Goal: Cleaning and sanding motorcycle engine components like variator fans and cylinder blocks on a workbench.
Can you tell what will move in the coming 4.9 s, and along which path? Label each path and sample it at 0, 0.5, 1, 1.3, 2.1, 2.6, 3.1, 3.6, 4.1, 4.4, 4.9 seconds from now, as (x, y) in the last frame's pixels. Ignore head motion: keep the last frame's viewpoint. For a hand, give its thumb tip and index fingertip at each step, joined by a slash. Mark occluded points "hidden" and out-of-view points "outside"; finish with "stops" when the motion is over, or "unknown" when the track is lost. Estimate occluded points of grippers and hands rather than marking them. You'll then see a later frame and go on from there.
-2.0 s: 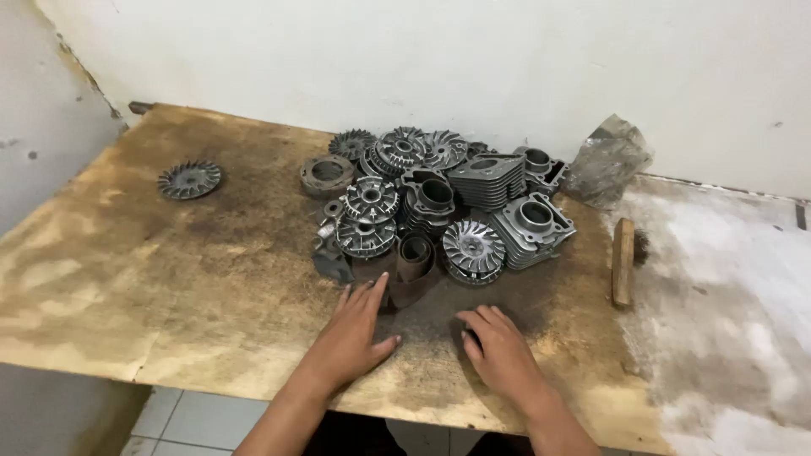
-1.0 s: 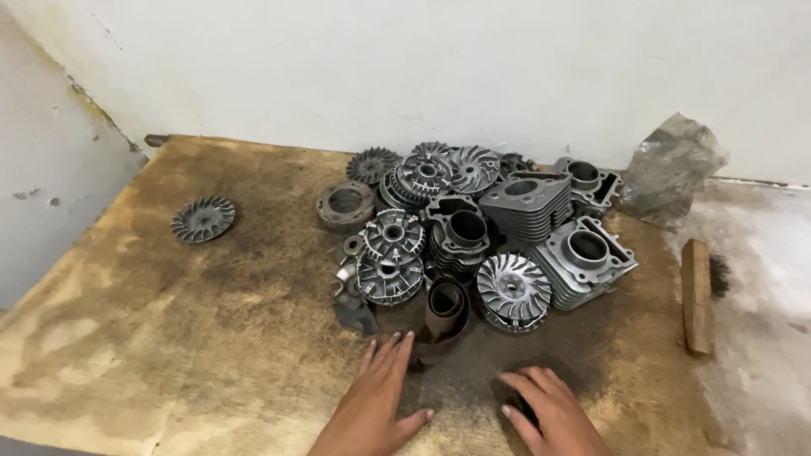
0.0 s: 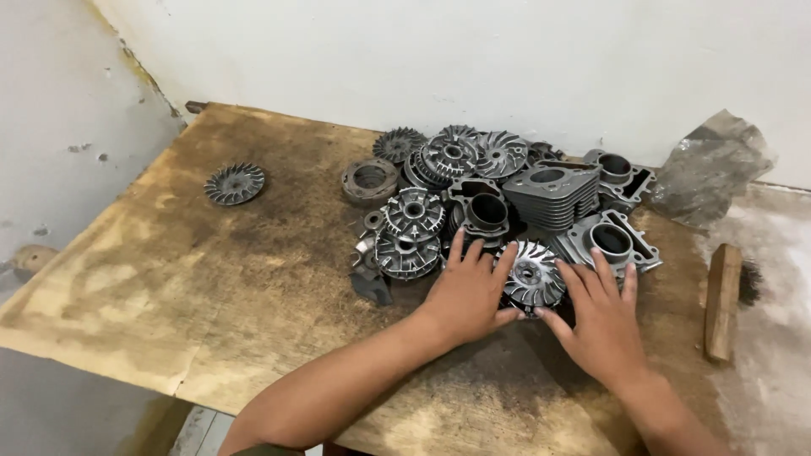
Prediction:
finned metal variator fan: (528, 274) (528, 274) (528, 274) (528, 274) (532, 276) (518, 263) (429, 235) (427, 241) (428, 250) (457, 277) (462, 281)
curled brown sandpaper roll: (456, 297) (456, 297) (456, 297) (456, 297) (456, 297) (456, 297) (456, 297) (455, 297) (533, 266) (574, 256) (602, 262)
left hand: (518, 310)/(508, 241) (506, 304)/(501, 236) (510, 303)/(505, 239) (512, 300)/(509, 240) (530, 272)/(514, 242) (481, 225)/(514, 230) (373, 205)/(457, 199) (373, 208)/(455, 205) (372, 214)/(442, 207) (413, 244)/(472, 247) (417, 257)/(476, 258)
right hand: (537, 311)/(563, 262) (530, 310)/(563, 265) (529, 308)/(557, 277) (532, 311)/(554, 279) (550, 316)/(548, 294) (538, 312)/(537, 288) (472, 329)/(464, 297) (474, 339)/(470, 323) (512, 317)/(511, 291) (520, 307)/(512, 285) (534, 300)/(521, 281)

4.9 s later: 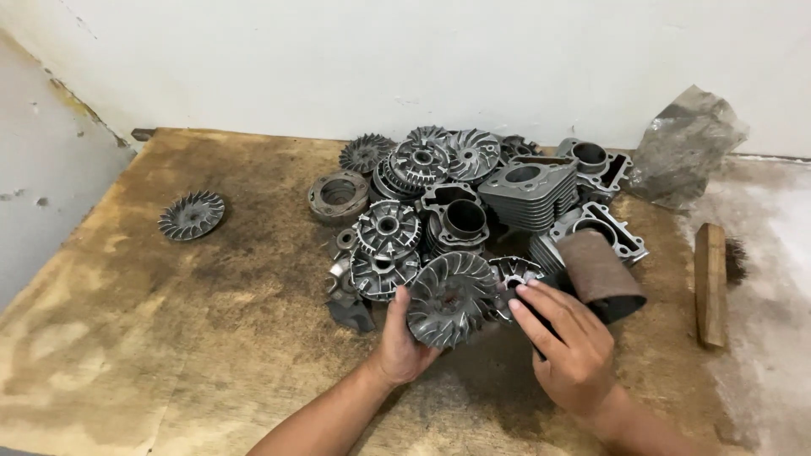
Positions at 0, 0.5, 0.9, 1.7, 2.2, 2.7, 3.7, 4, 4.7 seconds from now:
finned metal variator fan: (452, 299) (466, 317) (466, 317) (470, 321) (464, 315) (467, 318) (466, 315) (465, 316) (461, 309)
curled brown sandpaper roll: (598, 276) (592, 268) (597, 267) (595, 265) (588, 263) (596, 265) (579, 263) (579, 264) (591, 264)
left hand: (400, 286)/(463, 278) (431, 311)/(485, 301) (433, 310)/(485, 289) (445, 319)/(491, 274) (432, 302)/(483, 273) (441, 311)/(485, 283) (437, 303)/(481, 300) (434, 302)/(483, 290) (427, 297)/(477, 287)
right hand: (530, 319)/(513, 302) (533, 328)/(502, 302) (535, 324)/(508, 300) (534, 325)/(505, 302) (533, 326)/(502, 297) (527, 322)/(504, 298) (526, 328)/(495, 304) (524, 327)/(494, 302) (524, 316)/(502, 292)

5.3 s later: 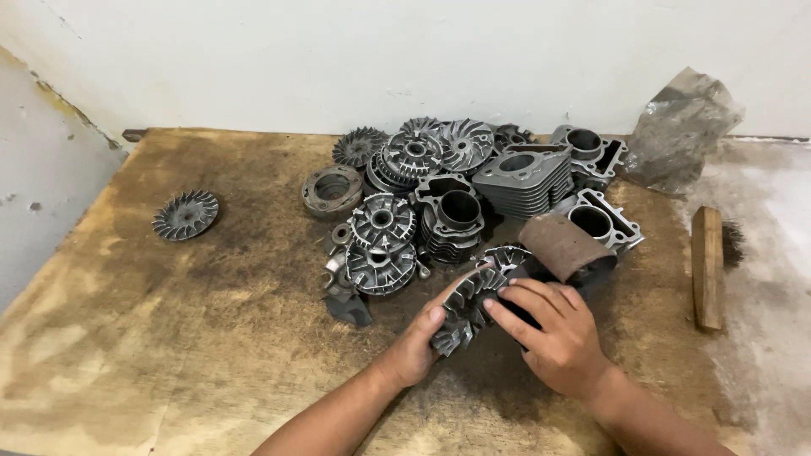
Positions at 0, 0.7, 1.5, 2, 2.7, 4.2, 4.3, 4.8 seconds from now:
finned metal variator fan: (465, 309) (460, 307) (459, 304) (458, 301) (448, 297) (450, 295) (442, 288) (449, 293)
left hand: (444, 309)/(483, 273) (434, 295)/(478, 290) (430, 296)/(473, 288) (430, 295)/(469, 265) (414, 292)/(463, 285) (404, 281)/(458, 266) (396, 285)/(450, 264) (402, 286)/(459, 269)
right hand: (522, 323)/(488, 300) (520, 313)/(486, 294) (524, 316)/(490, 291) (519, 314)/(487, 290) (521, 302)/(498, 277) (507, 313)/(485, 288) (516, 302)/(496, 278) (508, 312)/(489, 284)

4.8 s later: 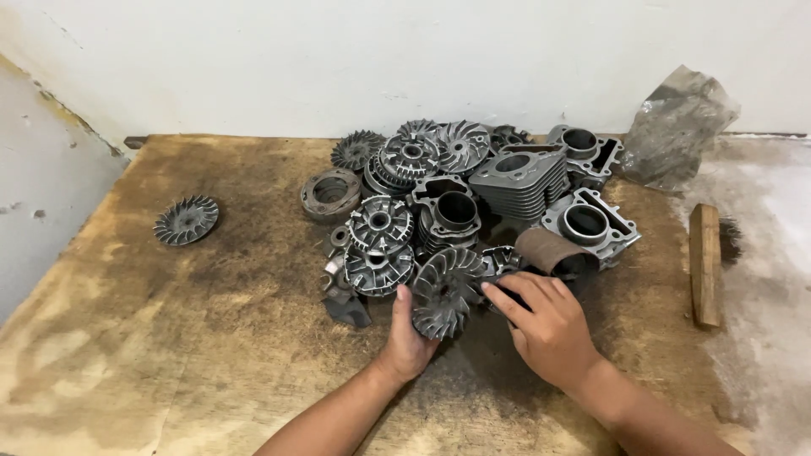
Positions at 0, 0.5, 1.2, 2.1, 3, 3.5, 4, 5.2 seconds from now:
finned metal variator fan: (447, 293) (438, 287) (446, 293) (429, 283) (443, 293) stops
curled brown sandpaper roll: (554, 256) (556, 259) (546, 268) (529, 289) (501, 269) (500, 273) (482, 283) (503, 272)
left hand: (401, 286)/(457, 268) (383, 283)/(437, 261) (397, 289)/(452, 267) (381, 284)/(434, 264) (394, 263)/(465, 258) (395, 264)/(472, 272) (393, 264)/(459, 261) (397, 271)/(457, 256)
right hand: (507, 311)/(487, 283) (505, 313)/(488, 287) (494, 325)/(477, 295) (485, 341)/(466, 305) (476, 357)/(453, 338) (464, 354)/(444, 345) (461, 363)/(442, 354) (466, 354)/(437, 332)

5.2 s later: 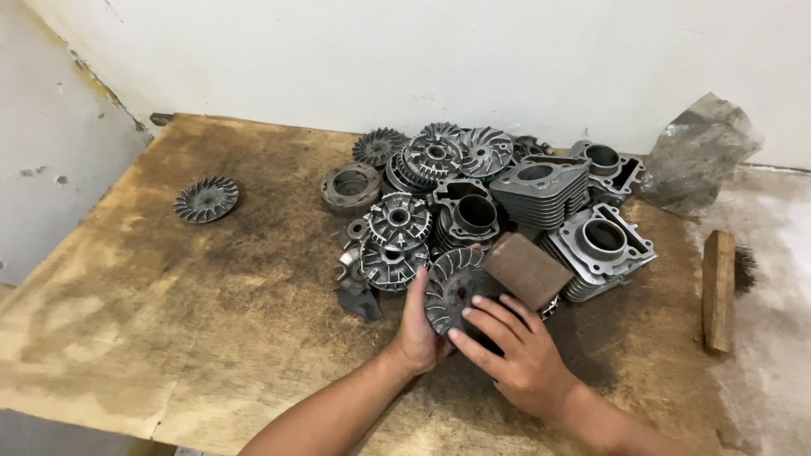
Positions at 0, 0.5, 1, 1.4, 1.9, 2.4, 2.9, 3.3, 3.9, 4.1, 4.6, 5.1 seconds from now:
finned metal variator fan: (461, 293) (460, 297) (460, 300) (466, 305) (470, 310) (471, 315) (468, 324) (475, 332) (473, 337) (477, 345) (473, 337) (479, 337)
curled brown sandpaper roll: (523, 276) (514, 288) (510, 294) (519, 288) (537, 280) (532, 288) (521, 311) (536, 312) (544, 290) (571, 284) (546, 289) (555, 294)
left hand: (418, 266)/(477, 257) (427, 278)/(470, 299) (421, 273)/(479, 283) (429, 279)/(475, 283) (435, 280)/(484, 260) (445, 292)/(492, 271) (442, 289)/(502, 291) (455, 293)/(507, 307) (463, 302)/(503, 318) (462, 302)/(504, 322) (461, 301)/(505, 307) (461, 300)/(507, 312)
right hand: (479, 354)/(452, 330) (465, 373)/(445, 352) (463, 366)/(446, 349) (471, 354)/(451, 341) (476, 358)/(460, 336) (469, 368)/(454, 353) (467, 357)/(449, 352) (475, 344)/(457, 344) (480, 367)/(462, 352) (487, 343)/(478, 321) (480, 363)/(459, 351) (480, 344)/(464, 338)

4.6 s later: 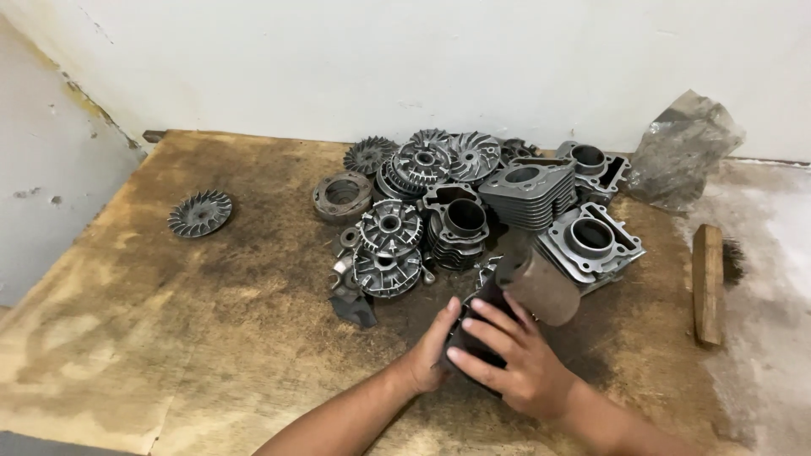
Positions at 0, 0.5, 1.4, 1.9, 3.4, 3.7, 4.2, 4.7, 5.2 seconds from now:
curled brown sandpaper roll: (533, 288) (544, 293) (551, 276) (539, 287) (548, 299) (545, 291) (564, 283) (555, 280) (558, 291)
left hand: (452, 304)/(496, 308) (451, 302)/(498, 312) (445, 297)/(493, 313) (445, 295)/(498, 304) (438, 294)/(498, 307) (438, 296)/(490, 307) (437, 292)/(494, 298) (441, 295)/(495, 311) (437, 289)/(494, 300)
right hand: (472, 364)/(451, 353) (472, 345)/(455, 339) (481, 348)/(464, 334) (487, 357)/(458, 344) (483, 341)/(458, 335) (482, 351)/(455, 342) (501, 330)/(472, 313) (489, 345)/(461, 328) (499, 333)/(469, 318)

